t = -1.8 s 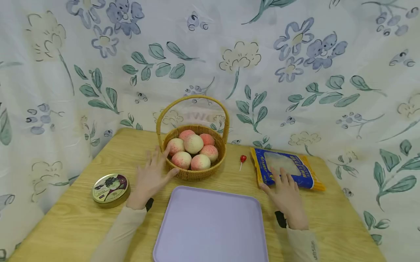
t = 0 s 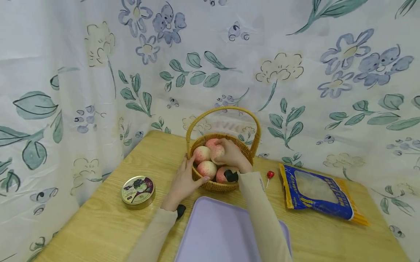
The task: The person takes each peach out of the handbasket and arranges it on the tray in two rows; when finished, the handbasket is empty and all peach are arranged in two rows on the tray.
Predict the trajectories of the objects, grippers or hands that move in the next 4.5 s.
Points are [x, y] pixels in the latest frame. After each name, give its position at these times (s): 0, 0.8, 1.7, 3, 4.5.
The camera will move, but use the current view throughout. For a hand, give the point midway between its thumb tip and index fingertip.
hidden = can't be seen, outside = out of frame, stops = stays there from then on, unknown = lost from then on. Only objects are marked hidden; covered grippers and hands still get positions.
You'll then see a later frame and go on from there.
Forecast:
pink and cream peach: [219, 154] [224, 183] [206, 207] stops
pink and cream peach: [224, 175] [224, 175] [224, 175] [226, 175] [233, 171]
right hand: [210, 151] [217, 179] [199, 206] [224, 168] [223, 168]

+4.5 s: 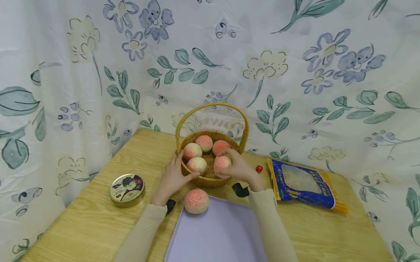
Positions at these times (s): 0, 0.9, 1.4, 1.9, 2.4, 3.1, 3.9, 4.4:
pink and cream peach: [222, 167] [221, 206] [223, 204] [222, 204] stops
right hand: [213, 164] [211, 198] [214, 193] [217, 192] [217, 193] [225, 159] [213, 160] [211, 159]

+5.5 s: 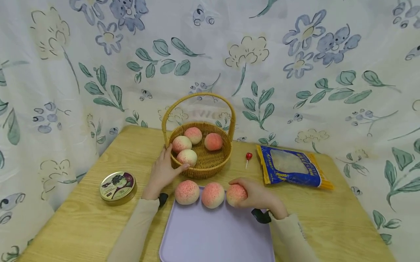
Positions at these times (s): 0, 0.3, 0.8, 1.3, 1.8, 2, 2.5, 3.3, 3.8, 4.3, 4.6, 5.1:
pink and cream peach: [187, 158] [187, 158] [187, 158] [187, 158] [187, 158] [186, 159] [190, 158] [221, 156] [247, 170] [259, 194] [260, 198] [258, 200]
right hand: [228, 195] [224, 194] [224, 195] [219, 172] [188, 151] [179, 152] [182, 158] [215, 151] [242, 166] [253, 188] [253, 191] [251, 193]

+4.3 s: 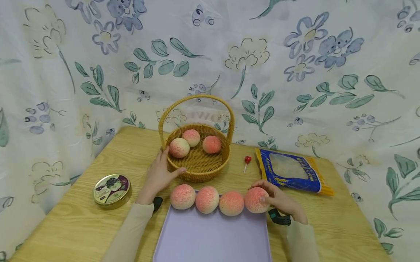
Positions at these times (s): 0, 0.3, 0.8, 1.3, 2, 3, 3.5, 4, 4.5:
pink and cream peach: [257, 200] [258, 204] [257, 207] stops
right hand: [251, 193] [251, 197] [249, 199] [252, 200] [253, 196] [220, 149] [205, 136] [201, 141] [199, 146]

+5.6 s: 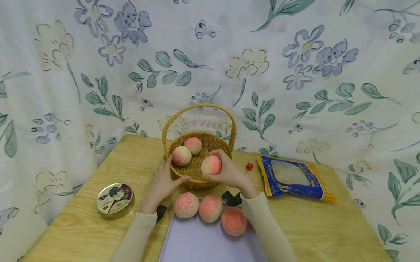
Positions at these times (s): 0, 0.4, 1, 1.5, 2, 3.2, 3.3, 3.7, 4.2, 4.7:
pink and cream peach: [211, 167] [201, 195] [177, 235] [178, 235] [181, 230] stops
pink and cream peach: [182, 156] [182, 156] [182, 156] [182, 156] [182, 156] [181, 161] [180, 161] [180, 160] [186, 157] [197, 155]
right hand: [203, 166] [192, 196] [167, 238] [168, 238] [187, 185] [178, 157] [175, 158] [172, 159] [180, 151] [189, 149]

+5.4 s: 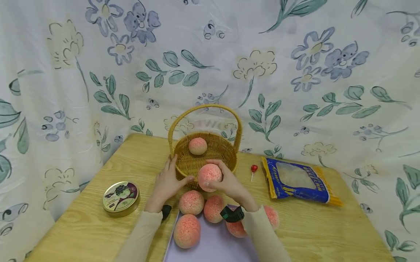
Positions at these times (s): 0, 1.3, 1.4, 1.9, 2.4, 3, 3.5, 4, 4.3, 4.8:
pink and cream peach: [210, 178] [211, 240] [211, 241] [209, 241] [212, 241] stops
right hand: [201, 172] [200, 238] [200, 237] [202, 235] [207, 226] [206, 165] [190, 141] [186, 142] [186, 147] [188, 149]

